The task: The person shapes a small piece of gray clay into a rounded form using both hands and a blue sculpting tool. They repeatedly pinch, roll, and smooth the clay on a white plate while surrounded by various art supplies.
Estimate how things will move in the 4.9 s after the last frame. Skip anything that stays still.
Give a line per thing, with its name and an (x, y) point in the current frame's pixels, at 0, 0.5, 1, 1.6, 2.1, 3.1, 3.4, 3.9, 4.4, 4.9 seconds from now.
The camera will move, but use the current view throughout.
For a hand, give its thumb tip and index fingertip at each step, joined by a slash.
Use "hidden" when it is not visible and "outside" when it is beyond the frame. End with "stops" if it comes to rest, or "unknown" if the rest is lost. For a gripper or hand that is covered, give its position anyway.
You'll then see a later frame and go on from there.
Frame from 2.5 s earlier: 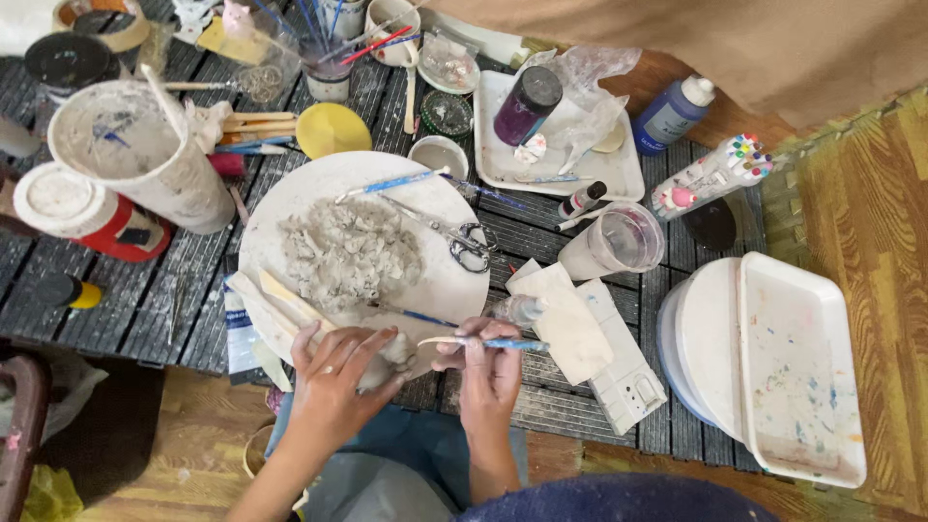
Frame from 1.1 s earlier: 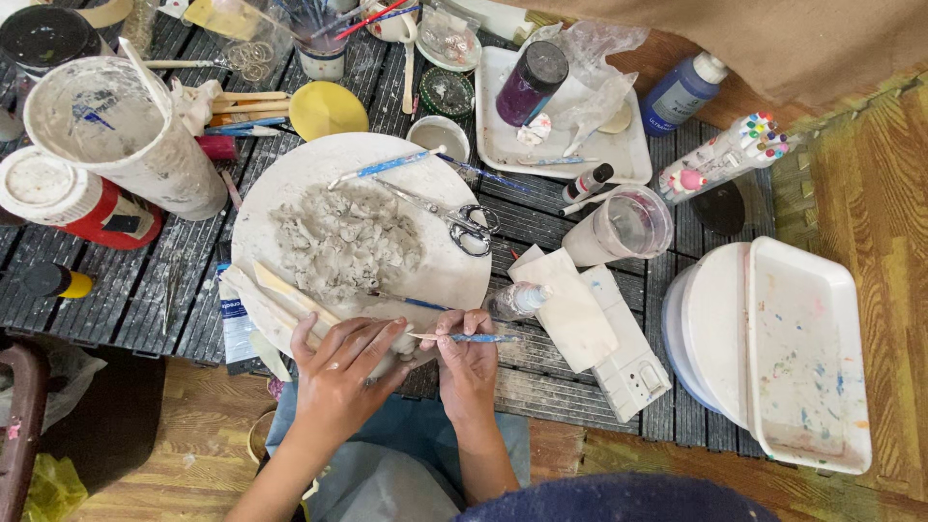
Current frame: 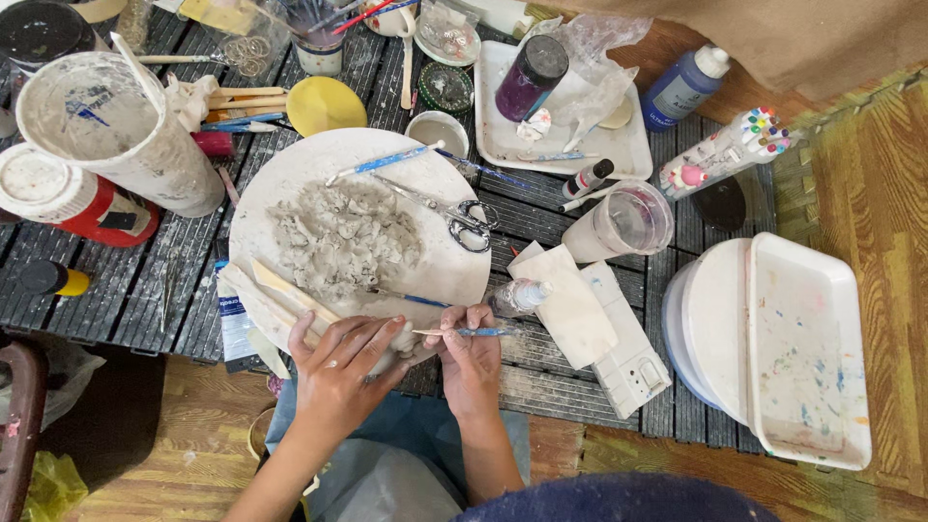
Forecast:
light blue sculpting tool: (467, 332) (464, 333) (461, 335) (468, 331) (470, 287) (436, 254) stops
dark blue paintbrush: (416, 299) (416, 299) (416, 299) (416, 299) (416, 299) (416, 299) (416, 299) (415, 310) (450, 264) (490, 149)
small clear spray bottle: (518, 297) (518, 297) (518, 297) (518, 297) (518, 297) (551, 337) (553, 337) (537, 335) stops
small piece of gray clay: (400, 341) (401, 343) (401, 345) (399, 343) (401, 341) (397, 342) (395, 343) (393, 351) (395, 362) (387, 339)
left hand: (404, 364)/(398, 318) (404, 360)/(399, 320) (406, 362)/(401, 322) (403, 360)/(400, 320) (403, 362)/(398, 320) (401, 359)/(395, 319) (399, 361)/(394, 318) (396, 366)/(390, 334) (400, 374)/(387, 346) (395, 367)/(384, 321)
right hand: (448, 333)/(469, 326) (446, 334)/(469, 325) (440, 337)/(464, 329) (448, 334)/(470, 326) (442, 318)/(468, 290) (523, 320)/(556, 314) (509, 327)/(516, 321) (423, 313)/(430, 301) (452, 265)/(450, 256) (471, 147)/(458, 136)

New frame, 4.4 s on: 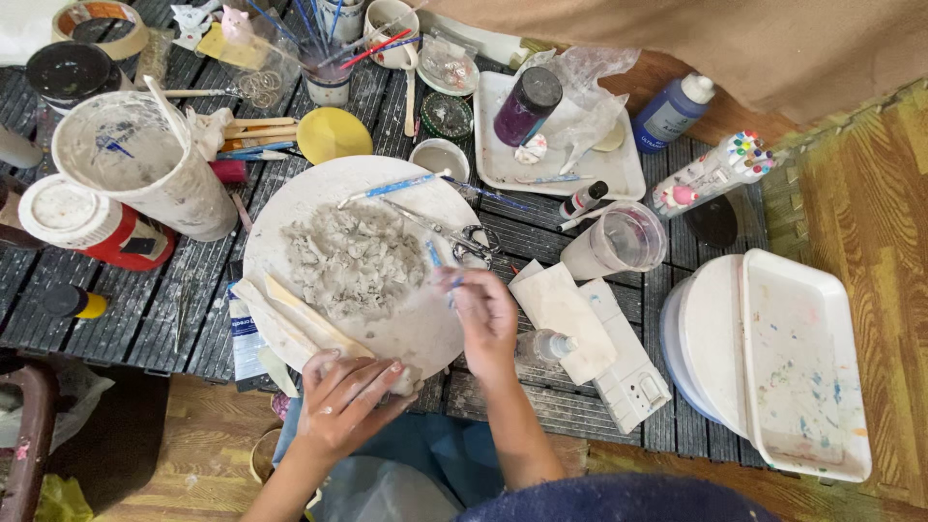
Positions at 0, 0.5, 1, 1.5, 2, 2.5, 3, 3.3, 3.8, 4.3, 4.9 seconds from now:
dark blue paintbrush: (455, 284) (491, 176) (470, 169) (514, 337) (486, 363) (501, 361) (470, 182) (484, 200) stops
small piece of gray clay: (403, 380) (396, 357) (397, 355) (395, 353) (394, 353) (395, 354) (395, 359) (391, 363) (400, 358) (401, 351) (405, 345)
left hand: (408, 392)/(395, 364) (404, 385)/(392, 340) (402, 384)/(392, 337) (388, 368)/(391, 337) (388, 368)/(391, 337) (388, 369)/(388, 340) (387, 375)/(384, 343) (387, 379)/(361, 333) (354, 365)/(349, 338) (380, 351)/(380, 335) (394, 360)/(381, 320)
right hand: (457, 285)/(455, 277) (473, 173)/(460, 163) (457, 163)/(462, 157) (505, 334)/(500, 326) (501, 367)/(491, 359) (514, 368)/(508, 357) (445, 177)/(479, 145) (394, 384)/(425, 322) (400, 373)/(415, 340) (398, 368)/(421, 334) (400, 362)/(426, 327)

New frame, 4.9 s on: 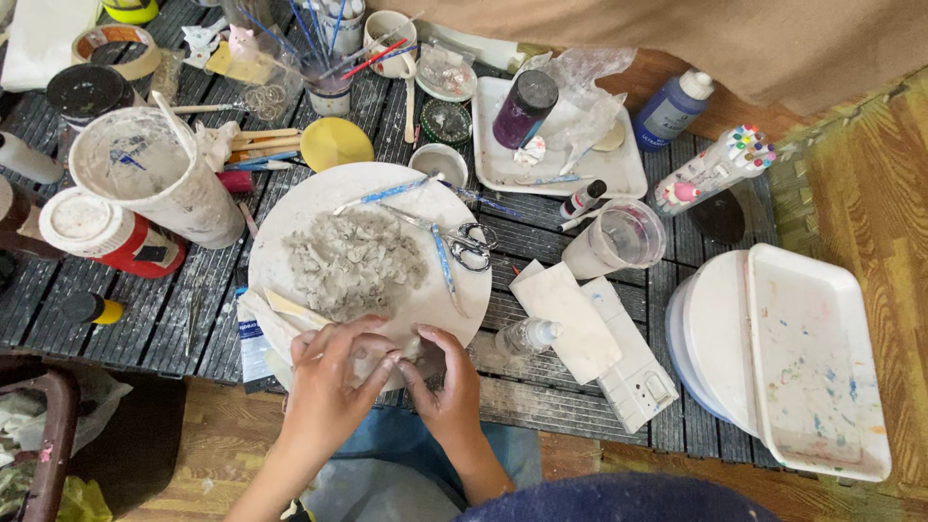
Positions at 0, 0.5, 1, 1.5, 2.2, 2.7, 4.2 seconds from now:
small piece of gray clay: (405, 347) (390, 340) (403, 372) (414, 377) stops
left hand: (393, 361)/(379, 322) (371, 364)/(366, 337) (394, 386)/(385, 359) (409, 393)/(401, 374) (413, 394)/(412, 378) (411, 391)/(416, 379) (418, 388)/(413, 385)
right hand: (401, 363)/(425, 329) (384, 353)/(388, 315) (413, 375)/(414, 366) (427, 379)/(427, 372) (428, 381)/(425, 379) (431, 378)/(426, 376) (436, 381)/(433, 377)

